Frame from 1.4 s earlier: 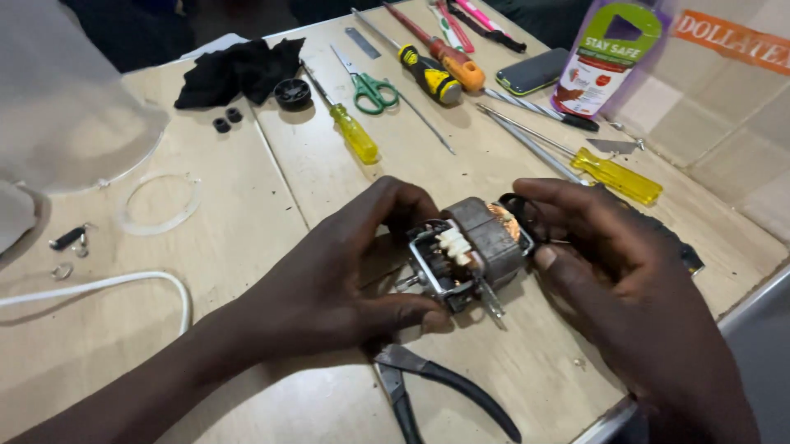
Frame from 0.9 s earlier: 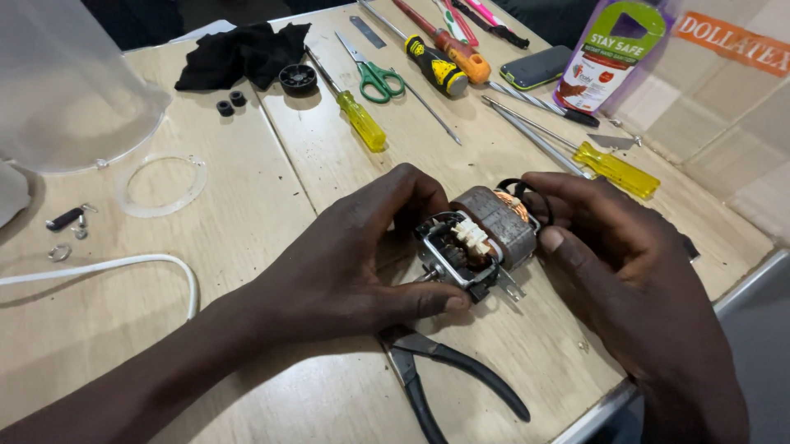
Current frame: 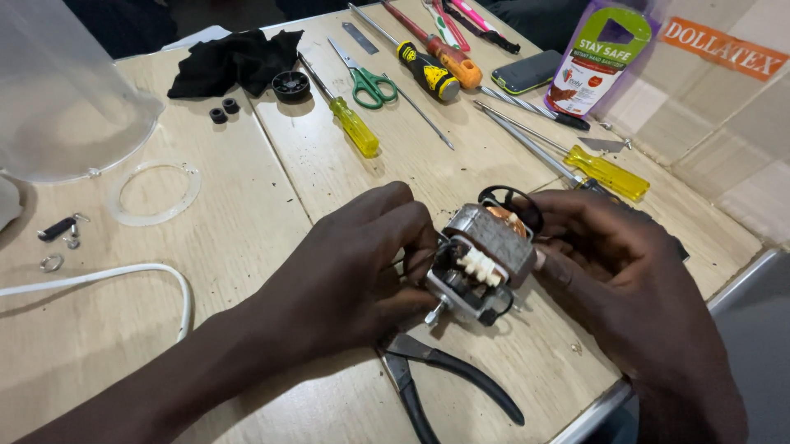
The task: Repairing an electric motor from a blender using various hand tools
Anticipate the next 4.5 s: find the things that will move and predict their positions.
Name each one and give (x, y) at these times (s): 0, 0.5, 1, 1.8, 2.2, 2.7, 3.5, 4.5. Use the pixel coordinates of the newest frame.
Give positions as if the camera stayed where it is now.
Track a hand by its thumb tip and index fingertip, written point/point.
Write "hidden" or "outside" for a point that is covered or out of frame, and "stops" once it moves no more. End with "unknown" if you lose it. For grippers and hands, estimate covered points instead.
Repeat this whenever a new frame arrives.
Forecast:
small electric blender motor with copper windings: (484, 260) (477, 256) (483, 260) (483, 250) (474, 237) (473, 234) (468, 231) (467, 246)
left hand: (434, 312)/(409, 268) (411, 294)/(409, 263) (408, 294)/(415, 256) (433, 278)/(422, 238) (387, 265)/(399, 202) (439, 296)/(437, 207) (435, 261)/(439, 210) (446, 245)/(407, 222)
right hand: (528, 255)/(519, 209) (531, 264)/(532, 219) (538, 276)/(556, 230) (538, 280)/(558, 235) (520, 286)/(561, 254) (518, 287)/(558, 255) (504, 291)/(545, 259) (529, 251)/(531, 248)

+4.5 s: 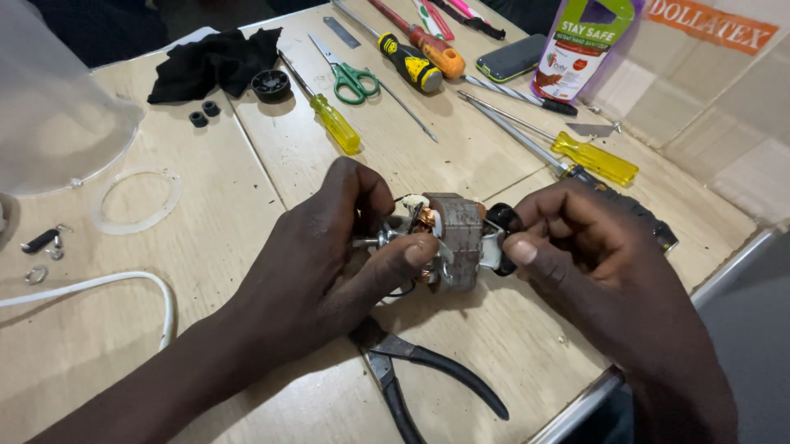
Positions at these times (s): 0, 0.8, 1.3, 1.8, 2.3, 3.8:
small electric blender motor with copper windings: (447, 242) (452, 242) (456, 245) (456, 245) (458, 255) (460, 270)
left hand: (421, 243)/(384, 221) (426, 260)/(392, 228) (445, 307)/(419, 235) (449, 307)/(420, 235) (463, 329)/(414, 280) (493, 384)/(452, 205)
right hand: (510, 244)/(514, 241) (517, 231)/(514, 237) (518, 225)/(505, 235) (517, 225)/(508, 232) (514, 227)/(492, 204) (563, 200)/(533, 191)

